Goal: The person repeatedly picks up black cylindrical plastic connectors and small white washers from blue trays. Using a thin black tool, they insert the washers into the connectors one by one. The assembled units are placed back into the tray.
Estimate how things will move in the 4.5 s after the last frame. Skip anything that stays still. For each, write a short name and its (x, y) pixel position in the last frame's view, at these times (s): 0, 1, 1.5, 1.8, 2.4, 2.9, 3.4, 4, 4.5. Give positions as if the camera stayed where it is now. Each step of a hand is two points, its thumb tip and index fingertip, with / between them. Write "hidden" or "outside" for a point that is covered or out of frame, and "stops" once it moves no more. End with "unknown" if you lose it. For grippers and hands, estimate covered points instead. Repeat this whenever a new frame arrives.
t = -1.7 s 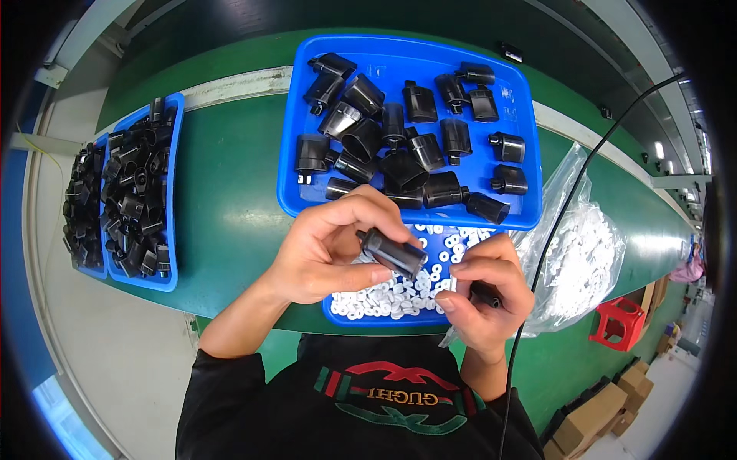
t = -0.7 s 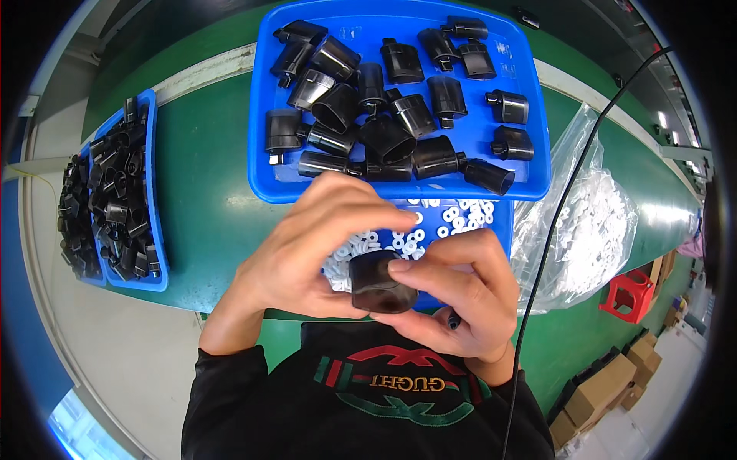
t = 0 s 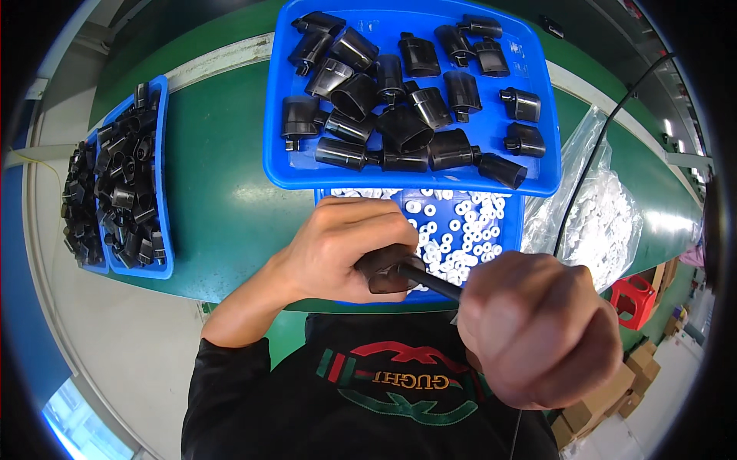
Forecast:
thin black tool: (435, 283) (412, 275) (400, 271) (441, 265) (505, 254) (500, 232) (475, 222) (505, 231) (508, 228)
black plastic connector: (388, 269) (387, 262) (388, 268) (386, 270) (363, 253) outside outside outside outside
black plastic connector: (480, 26) (480, 26) (480, 26) (480, 26) (480, 26) (480, 26) (480, 26) (486, 28) (463, 6)
left hand: (402, 282)/(405, 248) (402, 271)/(401, 241) (400, 279)/(405, 245) (403, 279)/(400, 247) (371, 252)/(379, 234) (447, 23)/outside outside (481, 67)/(484, 44) (458, 11)/outside
right hand: (486, 402)/(536, 390) (399, 331)/(442, 336) (435, 319)/(468, 357) (432, 317)/(446, 342) (561, 300)/(557, 303) (434, 227)/(435, 205) (413, 218)/(418, 210) (431, 215)/(441, 214) (434, 212)/(440, 202)

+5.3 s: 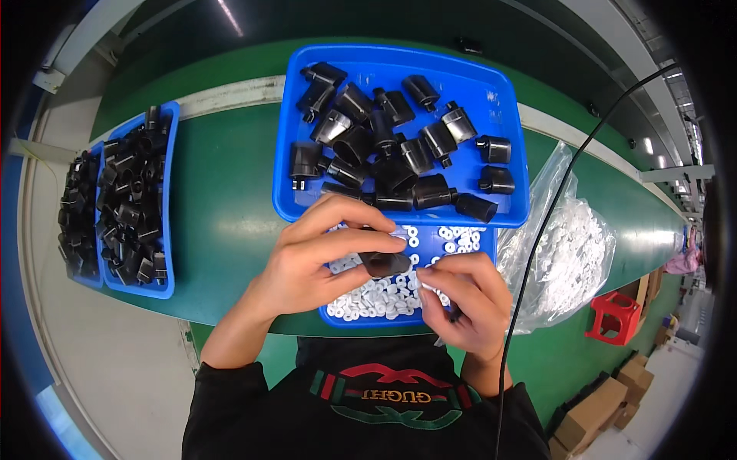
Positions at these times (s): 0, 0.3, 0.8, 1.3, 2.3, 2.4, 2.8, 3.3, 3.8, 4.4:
thin black tool: (454, 314) (431, 328) (471, 312) (478, 267) (423, 267) (417, 267) (390, 267) hidden hidden (436, 309)
black plastic connector: (385, 261) (387, 271) (382, 265) (364, 259) (369, 273) (366, 272) (372, 269) (364, 271) (356, 272) (343, 274)
small white washer: (426, 283) (396, 290) (375, 264) (361, 256) hidden hidden hidden hidden hidden hidden
left hand: (373, 270)/(391, 239) (394, 285)/(402, 257) (400, 290)/(390, 249) (393, 298)/(378, 245) (401, 312)/(384, 257) (396, 303)/(384, 255) (393, 297)/(385, 249) (389, 305)/(379, 256) (375, 287)/(342, 244) (365, 280)/(357, 247)
right hand: (422, 286)/(421, 271) (393, 291)/(390, 274) (426, 285)/(432, 268) (474, 321)/(478, 325) (404, 311)/(433, 331) (393, 317)/(425, 329) (411, 317)/(443, 322) (384, 315)/(406, 330) (387, 306)/(394, 329) (498, 393)/(524, 428)

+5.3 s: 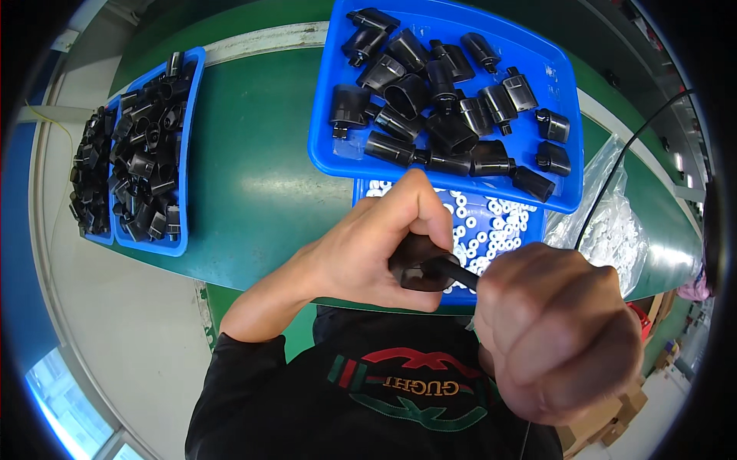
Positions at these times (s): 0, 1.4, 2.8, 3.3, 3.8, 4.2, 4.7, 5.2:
thin black tool: (459, 274) hidden (502, 227) (490, 227) (503, 233) (526, 236) (535, 316) (520, 314)
black plastic connector: (421, 263) (418, 267) outside outside (583, 56) stops
black plastic connector: (518, 91) (518, 91) (518, 91) (518, 91) (520, 88) (486, 172) (449, 267) (451, 278)
left hand: (440, 305)/(436, 234) (441, 278)/(435, 227) (475, 7)/outside (492, 14)/outside (500, 103)/(515, 73) (473, 214)/(489, 144) (427, 295)/(452, 235) (428, 311)/(452, 231)
right hand: (479, 394)/(536, 395) (439, 314)/(451, 335) (441, 251)/(442, 228) (433, 241)/(439, 238) (430, 258)/(448, 252) (449, 253)/(461, 240) (453, 304)/(484, 264) (444, 308)/(471, 255)

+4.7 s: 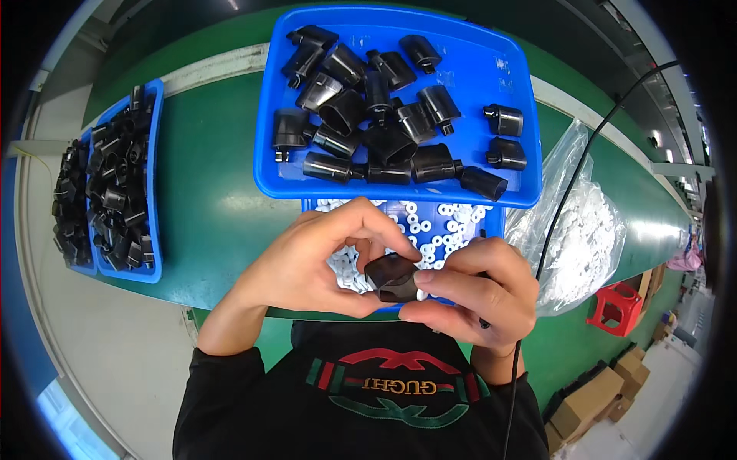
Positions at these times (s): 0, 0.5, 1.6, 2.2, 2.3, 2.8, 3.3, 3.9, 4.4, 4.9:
thin black tool: (484, 322) (470, 319) (412, 279) (428, 298) (431, 301) (446, 318) (505, 258) (468, 241) (471, 238) (479, 241)
black plastic connector: (393, 277) (391, 288) (386, 290) (387, 308) (390, 308) (354, 273) (377, 205) outside (473, 9) (473, 9)
left hand: (379, 305)/(396, 245) (379, 321)/(393, 242) (399, 307)/(401, 271) (402, 323)/(398, 281) (402, 322)/(398, 281) (373, 267)/(363, 254) (351, 231)/(320, 177) (380, 5)/outside (402, 53)/(399, 22) (391, 79)/(404, 37)
right hand: (399, 313)/(420, 275) (395, 316)/(411, 265) (450, 358)/(481, 363) (437, 360)/(463, 374) (436, 373)/(448, 367) (576, 421)/(549, 416) (425, 240)/(437, 238) (399, 239)/(405, 233) (406, 233)/(412, 226) (410, 239)/(411, 220)

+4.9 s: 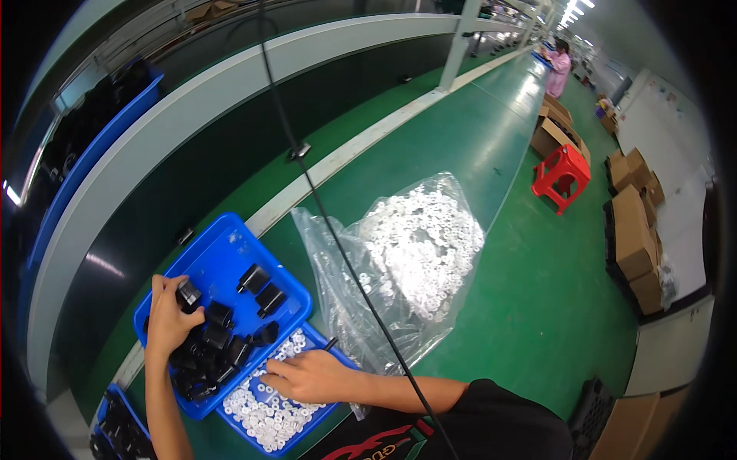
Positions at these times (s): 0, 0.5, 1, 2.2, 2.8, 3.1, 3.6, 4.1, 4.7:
thin black tool: (330, 344) (326, 342) (276, 390) (276, 401) (279, 415) (239, 395) (230, 416) hidden hidden
black plastic connector: (188, 296) (198, 397) (234, 401) (252, 394) (257, 412) (254, 419) (276, 417) (270, 416) (242, 415)
left hand: (199, 313)/(184, 280) (233, 416)/(192, 372) (244, 402)/(211, 377) (250, 424)/(200, 397) (266, 417)/(231, 380) (271, 419)/(242, 402) (280, 423)/(268, 408) (275, 420)/(260, 411) (249, 431)/(245, 411)
right hand: (285, 385)/(273, 377) (283, 389)/(275, 383) (256, 406)/(242, 390) (269, 408)/(230, 383) (269, 418)/(227, 398) (251, 428)/(268, 428) (249, 448)/(255, 435) (244, 435)/(255, 434) (290, 388)/(274, 387)

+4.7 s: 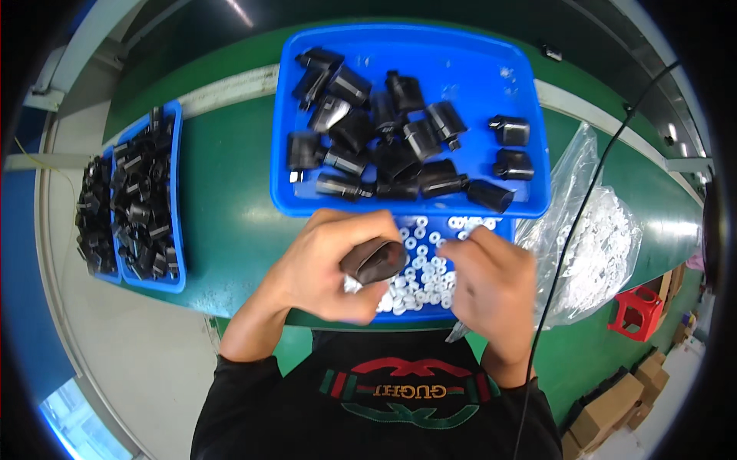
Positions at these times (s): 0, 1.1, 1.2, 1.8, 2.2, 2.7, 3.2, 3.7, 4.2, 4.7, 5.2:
thin black tool: hidden (498, 257) (499, 255) (504, 258) (489, 275) (453, 318) (455, 313) (447, 295) (389, 274) (387, 279) (386, 285)
black plastic connector: (373, 261) (476, 28) stops
black plastic connector: (510, 130) (510, 130) (511, 134) (393, 225) (391, 237) (391, 263) (394, 272) (388, 280) (394, 287) (392, 281) (387, 284)
left hand: (373, 293)/(382, 258) (511, 115)/(508, 85) (511, 138)/(511, 106) (401, 238)/(398, 199) (393, 266)/(417, 210) (411, 275)/(409, 243) (416, 282)/(410, 250) (408, 282)/(404, 267) (410, 290)/(404, 266) (419, 288)/(396, 262) (418, 301)/(396, 271)
right hand: (457, 273)/(452, 261) (427, 261)/(429, 247) (429, 261)/(432, 248) (430, 265)/(424, 250) (452, 251)/(461, 237) (388, 305)/(399, 262) (391, 300)/(403, 255) (482, 392)/(518, 393) (408, 364)/(451, 360) (415, 331)/(433, 338) (410, 378)/(456, 375)

